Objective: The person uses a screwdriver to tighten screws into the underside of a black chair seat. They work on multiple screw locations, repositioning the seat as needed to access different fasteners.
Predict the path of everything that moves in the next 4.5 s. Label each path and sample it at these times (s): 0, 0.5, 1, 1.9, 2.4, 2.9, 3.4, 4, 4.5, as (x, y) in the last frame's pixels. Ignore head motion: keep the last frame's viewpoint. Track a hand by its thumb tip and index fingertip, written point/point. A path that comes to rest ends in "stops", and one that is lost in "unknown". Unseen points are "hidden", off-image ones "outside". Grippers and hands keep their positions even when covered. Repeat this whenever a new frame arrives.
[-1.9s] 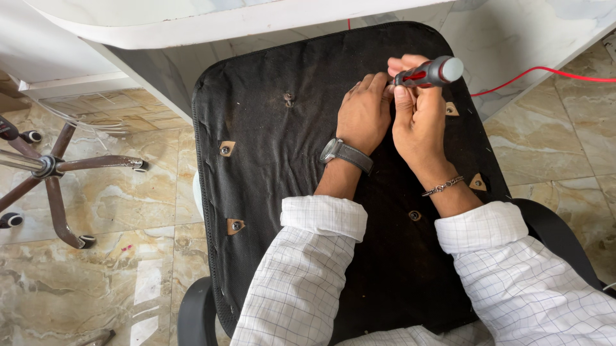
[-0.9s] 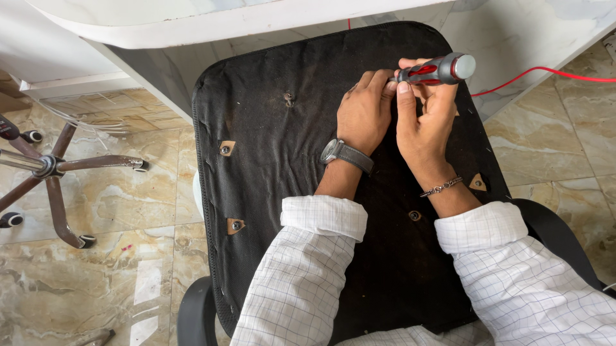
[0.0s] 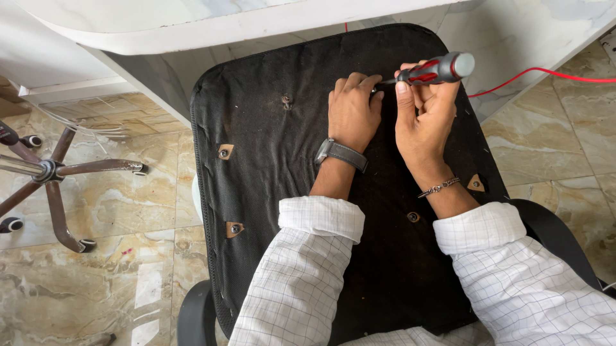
right hand: (400, 82)/(422, 67) (400, 83)/(419, 67) (401, 82)/(420, 63) (396, 83)/(415, 56) (397, 82)/(415, 73) (396, 83)/(422, 58) (399, 84)/(422, 62) (398, 85)/(417, 64) (397, 83)/(417, 64)

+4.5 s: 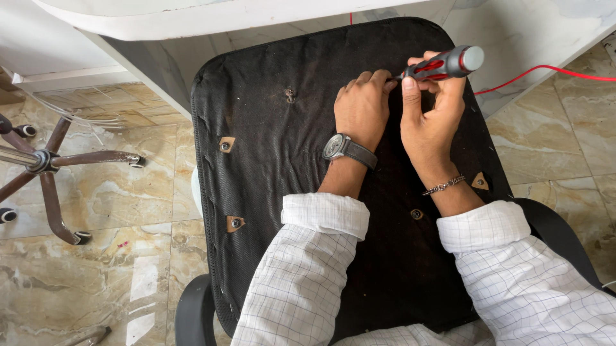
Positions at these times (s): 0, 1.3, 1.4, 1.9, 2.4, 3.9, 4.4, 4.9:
red and grey screwdriver: (436, 67) (435, 69) (442, 69) (426, 62) (416, 38) (409, 41) (362, 49) (390, 41)
left hand: (391, 80)/(385, 81) (403, 80)/(403, 71) (404, 82)/(402, 76) (395, 77)/(394, 75) (388, 77)/(384, 66) (384, 72)/(375, 60) (382, 67)/(378, 66) (385, 69)/(382, 66)
right hand: (405, 78)/(427, 60) (406, 80)/(421, 70) (408, 78)/(426, 69) (405, 78)/(412, 59) (398, 64)/(387, 61) (381, 75)/(376, 75) (373, 77)/(372, 79) (377, 69)/(384, 74)

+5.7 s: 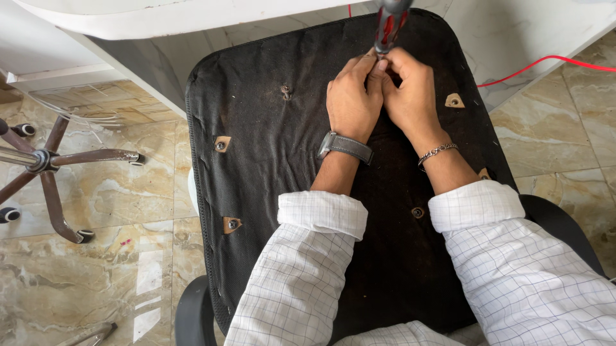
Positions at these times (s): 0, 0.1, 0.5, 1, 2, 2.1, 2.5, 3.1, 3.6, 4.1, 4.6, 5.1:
red and grey screwdriver: (388, 28) (369, 31) (381, 30) (372, 32) (437, 49) (435, 47) (445, 74) (433, 65) (429, 87) (439, 62) (437, 60) (443, 73)
left hand: (382, 61)/(379, 53) (379, 61)/(376, 56) (383, 59)/(379, 56) (378, 61)/(376, 57) (391, 66)/(394, 52) (390, 65)/(393, 52) (399, 77)/(397, 73) (381, 78)/(385, 72) (385, 78)/(395, 59) (395, 77)/(396, 69) (392, 76)/(391, 71) (392, 78)/(398, 65)
right hand: (375, 66)/(374, 64) (374, 68)/(370, 62) (374, 61)/(380, 69) (374, 63)/(370, 62) (382, 75)/(387, 73) (384, 74)/(388, 66) (417, 71)/(435, 57) (401, 67)/(424, 49) (391, 79)/(413, 69) (410, 74)/(445, 48) (406, 73)/(438, 50) (404, 74)/(414, 65)

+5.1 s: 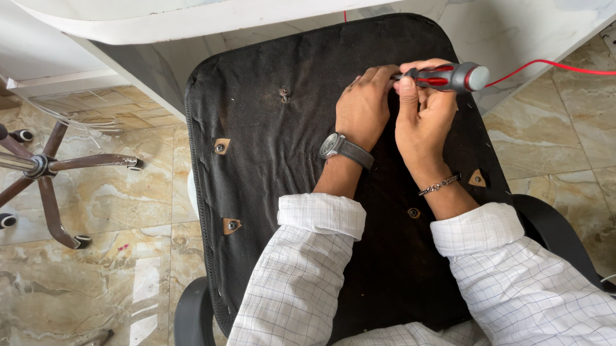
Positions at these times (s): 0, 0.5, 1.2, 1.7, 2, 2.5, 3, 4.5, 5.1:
red and grey screwdriver: (437, 78) (429, 71) (419, 78) (426, 73) (430, 68) (439, 70) (410, 53) (434, 60) (432, 63)
left hand: (388, 83)/(393, 70) (383, 83)/(387, 75) (388, 84)/(391, 63) (391, 84)/(394, 56) (393, 81)/(394, 55) (394, 78)/(395, 64) (383, 78)/(385, 70) (387, 83)/(392, 66) (391, 79)/(391, 69)
right hand: (400, 79)/(409, 70) (399, 81)/(414, 60) (389, 81)/(408, 68) (392, 79)/(410, 64) (397, 83)/(416, 62) (398, 78)/(423, 51) (385, 71)/(382, 66) (403, 62)/(408, 47) (406, 65)/(417, 47)

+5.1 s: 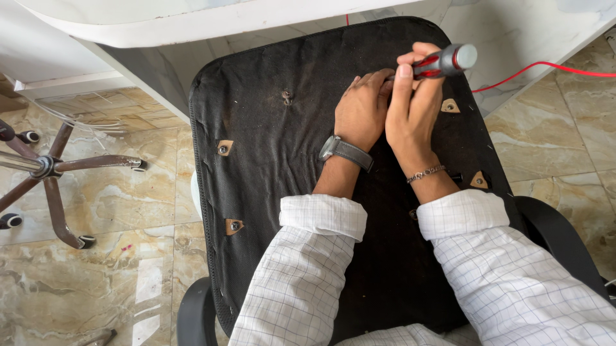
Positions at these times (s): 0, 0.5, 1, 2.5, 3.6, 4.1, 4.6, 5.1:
red and grey screwdriver: (432, 65) (419, 67) (422, 67) (432, 63) (408, 68) (414, 61) (414, 62) (410, 59)
left hand: (391, 81)/(391, 71) (390, 82)/(395, 69) (393, 81)/(394, 58) (400, 81)/(399, 67) (392, 85)/(388, 70) (392, 81)/(390, 70) (392, 81)/(389, 63) (390, 84)/(389, 62)
right hand: (406, 68)/(417, 49) (394, 75)/(423, 67) (400, 78)/(425, 58) (408, 74)/(426, 57) (390, 82)/(399, 62) (389, 76)/(409, 55) (392, 76)/(405, 50) (388, 75)/(404, 60)

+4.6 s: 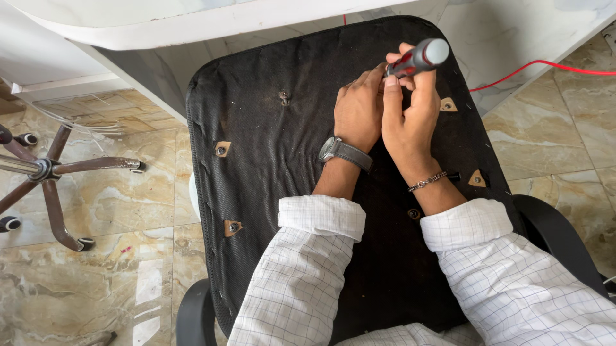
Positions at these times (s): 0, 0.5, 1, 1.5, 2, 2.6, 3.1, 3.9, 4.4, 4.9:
red and grey screwdriver: (411, 62) (407, 59) (408, 63) (415, 71) (423, 70) (408, 65) (409, 64) (429, 72) (442, 67) (453, 68)
left hand: (390, 81)/(386, 63) (387, 84)/(386, 63) (389, 85)/(385, 63) (391, 85)/(385, 71) (392, 84)/(386, 64) (389, 86)/(380, 69) (390, 85)/(384, 70) (389, 172)/(382, 166) (392, 170)/(391, 159) (396, 203)/(386, 166)
right hand: (389, 77)/(402, 50) (385, 75)/(401, 61) (384, 76)/(400, 61) (390, 83)/(403, 55) (391, 76)/(401, 59) (389, 81)/(396, 54) (388, 79)/(395, 60) (398, 79)/(407, 64) (410, 74)/(422, 60) (422, 75)/(428, 61)

